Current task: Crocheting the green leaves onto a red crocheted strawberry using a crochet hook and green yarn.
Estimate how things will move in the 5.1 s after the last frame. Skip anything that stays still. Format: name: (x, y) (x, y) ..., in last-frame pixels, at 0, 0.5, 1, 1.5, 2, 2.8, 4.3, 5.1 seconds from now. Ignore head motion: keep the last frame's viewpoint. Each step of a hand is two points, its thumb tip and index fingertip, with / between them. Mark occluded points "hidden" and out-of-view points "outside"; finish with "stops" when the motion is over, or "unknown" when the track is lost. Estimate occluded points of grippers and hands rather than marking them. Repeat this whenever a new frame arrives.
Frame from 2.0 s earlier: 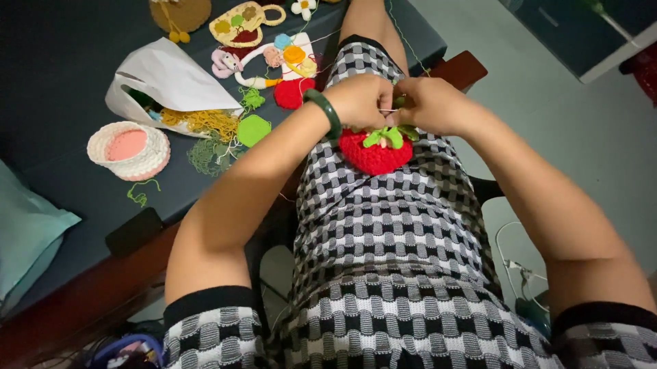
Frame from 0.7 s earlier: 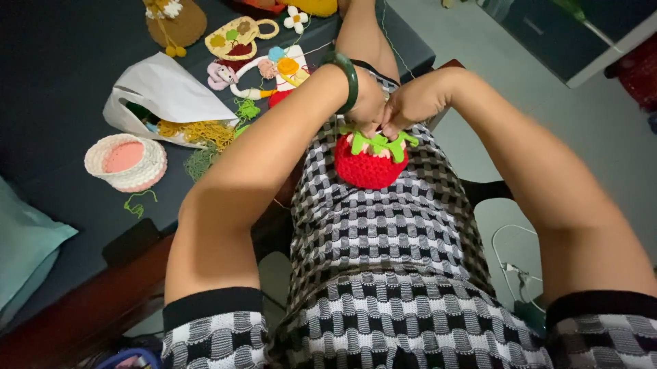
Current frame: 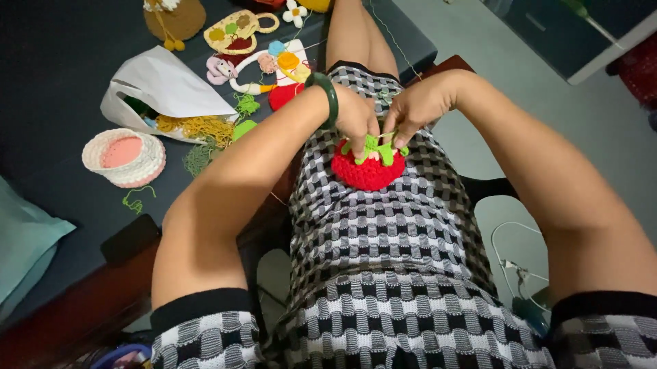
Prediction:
red crocheted strawberry with green leaves: (369, 163) (367, 157) (369, 160) (372, 161) (377, 156) (381, 159) (376, 182) (372, 185)
yellow-handled crochet hook: (388, 133) (388, 127) (398, 132) (394, 143) (394, 139) (397, 139) (393, 159) (410, 155)
green working yarn strand: (386, 95) (387, 95) (389, 102) (395, 106) (395, 106) (396, 105) (395, 110) (395, 110)
left hand: (361, 159)/(376, 143) (353, 130)/(367, 120) (380, 142)/(380, 93) (362, 138)/(375, 100) (358, 147)/(373, 126) (383, 152)/(395, 120) (358, 167)/(394, 129) (377, 166)/(383, 142)
right hand: (397, 149)/(387, 150) (398, 144)/(380, 142) (399, 146)/(386, 139) (395, 150)/(383, 136) (401, 145)/(390, 135) (399, 141)/(390, 131) (428, 162)/(394, 158) (426, 161)/(393, 153)

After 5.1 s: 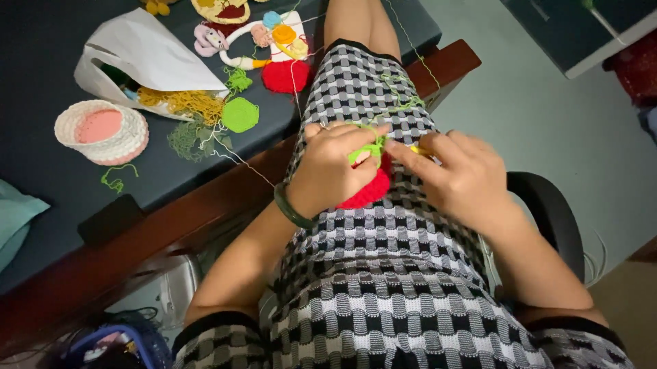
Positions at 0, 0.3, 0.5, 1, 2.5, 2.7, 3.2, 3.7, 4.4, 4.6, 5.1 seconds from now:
red crocheted strawberry with green leaves: (374, 179) (379, 178) (379, 179) (388, 173) (376, 173) (378, 173) (383, 140) (380, 181) (391, 184) (396, 180) (389, 187)
yellow-handled crochet hook: (415, 150) (398, 156) (397, 158) (413, 152) (418, 156) (415, 157) (398, 146) (400, 161) (404, 165) (406, 165) (407, 157)
left hand: (379, 160)/(388, 134) (375, 171)/(384, 161) (378, 171)/(385, 156) (388, 166)/(392, 109) (373, 169)/(397, 124) (372, 170)/(396, 129) (386, 152)/(378, 102) (375, 169)/(387, 153) (396, 169)/(406, 143) (395, 170)/(393, 136) (379, 167)/(387, 125)
right hand: (431, 157)/(397, 147) (420, 168)/(394, 151) (428, 167)/(394, 155) (419, 158)/(404, 138) (433, 169)/(404, 163) (425, 171)/(404, 166) (403, 158)/(400, 145) (421, 167)/(400, 157) (414, 170)/(398, 164) (410, 171)/(404, 155) (428, 163)/(416, 160)

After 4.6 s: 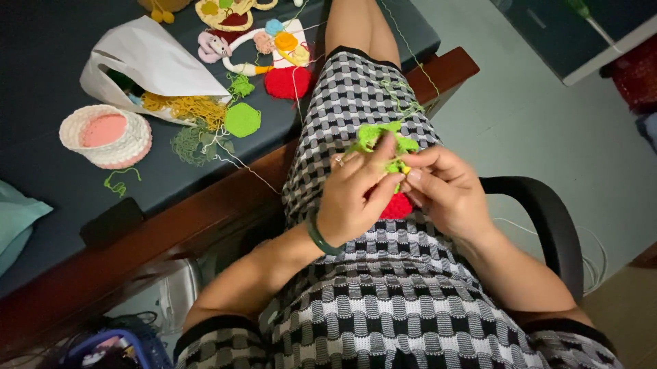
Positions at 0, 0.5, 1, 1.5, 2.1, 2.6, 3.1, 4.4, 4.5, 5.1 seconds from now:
red crocheted strawberry with green leaves: (396, 184) (389, 191) (393, 192) (396, 191) (381, 198) (377, 203) (386, 203) (383, 185) stops
yellow-handled crochet hook: (406, 170) (407, 162) (419, 172) (415, 173) (407, 162) (409, 180) (408, 177) (420, 172) (421, 172) (413, 175)
left hand: (395, 175)/(393, 141) (380, 172)/(387, 131) (390, 180)/(406, 145) (395, 174)/(411, 141) (381, 172)/(389, 118) (367, 182)/(402, 150) (382, 176)/(398, 158) (374, 177)/(391, 136) (374, 177)/(392, 133) (373, 172)/(395, 146)
right hand: (410, 175)/(404, 160) (427, 168)/(416, 164) (426, 174)/(399, 157) (421, 175)/(401, 162) (418, 171)/(411, 165) (426, 182)/(417, 183) (413, 183)/(397, 166) (430, 181)/(404, 173) (428, 181)/(402, 173) (424, 187)/(404, 178)

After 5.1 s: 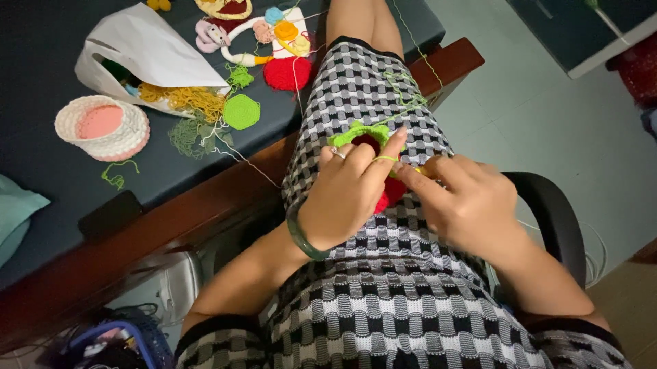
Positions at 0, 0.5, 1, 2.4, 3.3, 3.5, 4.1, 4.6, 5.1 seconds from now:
red crocheted strawberry with green leaves: (388, 182) (381, 154) (379, 162) (379, 187) (382, 195) (388, 190) (381, 189) (383, 190) (390, 187)
yellow-handled crochet hook: (417, 170) (401, 162) (396, 171) (401, 167) (413, 178) (412, 175) (405, 157) (410, 175) (408, 173)
left hand: (376, 168)/(399, 140) (397, 165)/(380, 110) (377, 169)/(382, 165) (384, 168)/(387, 146) (381, 182)/(405, 145) (393, 175)/(409, 153) (379, 171)/(389, 116) (365, 178)/(396, 158) (389, 176)/(399, 164)
right hand: (427, 182)/(407, 173) (405, 168)/(402, 153) (433, 180)/(403, 166) (404, 173)/(403, 158) (419, 182)/(398, 167) (420, 178)/(405, 169) (419, 168)/(413, 164) (420, 177)/(415, 176) (418, 181)/(404, 166)

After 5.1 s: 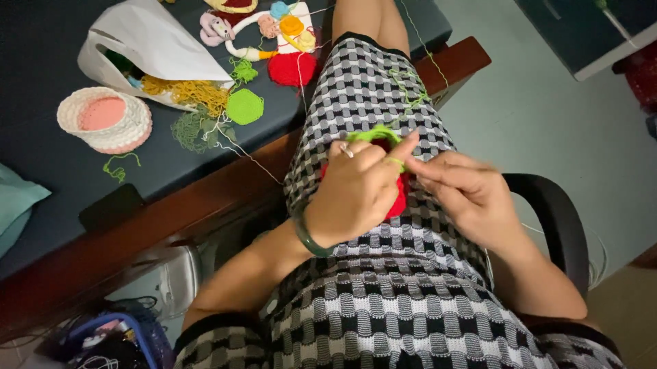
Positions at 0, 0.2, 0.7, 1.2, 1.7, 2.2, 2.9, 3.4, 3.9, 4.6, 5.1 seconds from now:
yellow-handled crochet hook: (414, 173) (420, 164) (438, 167) (432, 162) (427, 158) (408, 166) (414, 164) (433, 170) (417, 165) (416, 160) (428, 177)
left hand: (395, 176)/(405, 164) (390, 170)/(406, 123) (382, 169)/(404, 121) (388, 163)/(409, 133) (384, 159)/(396, 120) (398, 179)/(394, 168) (392, 164)/(398, 124) (383, 178)/(376, 182) (405, 168)/(407, 132) (392, 170)/(374, 184) (386, 181)/(375, 183)
right hand: (424, 182)/(410, 166) (425, 173)/(416, 147) (447, 162)/(410, 167) (445, 176)/(418, 168) (435, 166)/(405, 154) (436, 176)/(405, 156) (416, 170)/(413, 151) (440, 172)/(430, 169) (424, 170)/(417, 163) (438, 170)/(427, 164) (437, 180)/(416, 164)

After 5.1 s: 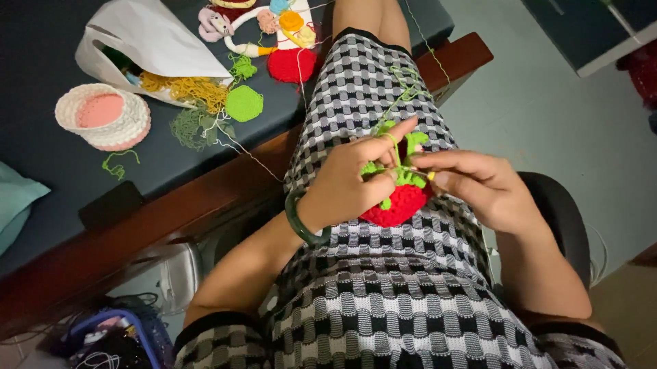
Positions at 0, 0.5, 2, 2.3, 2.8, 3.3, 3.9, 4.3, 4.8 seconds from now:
red crocheted strawberry with green leaves: (398, 187) (392, 188) (395, 179) (398, 179) (400, 182) (392, 163) (391, 173) (393, 176) (390, 182)
yellow-handled crochet hook: (429, 175) (440, 163) (445, 160) (441, 164) (433, 166) (427, 151) (411, 157) stops
left hand: (387, 180)/(376, 182) (385, 175)/(370, 178) (390, 164)/(409, 117) (391, 166)/(411, 120) (393, 164)/(416, 127) (390, 158)/(392, 136) (383, 171)/(392, 164) (391, 166)/(403, 121) (395, 163)/(402, 123)
right hand: (438, 179)/(417, 162) (450, 164)/(417, 161) (468, 156)/(420, 161) (456, 159)/(418, 162) (461, 168)/(420, 169) (437, 154)/(409, 147) (441, 167)/(410, 150) (438, 168)/(410, 153) (420, 163)/(423, 148)

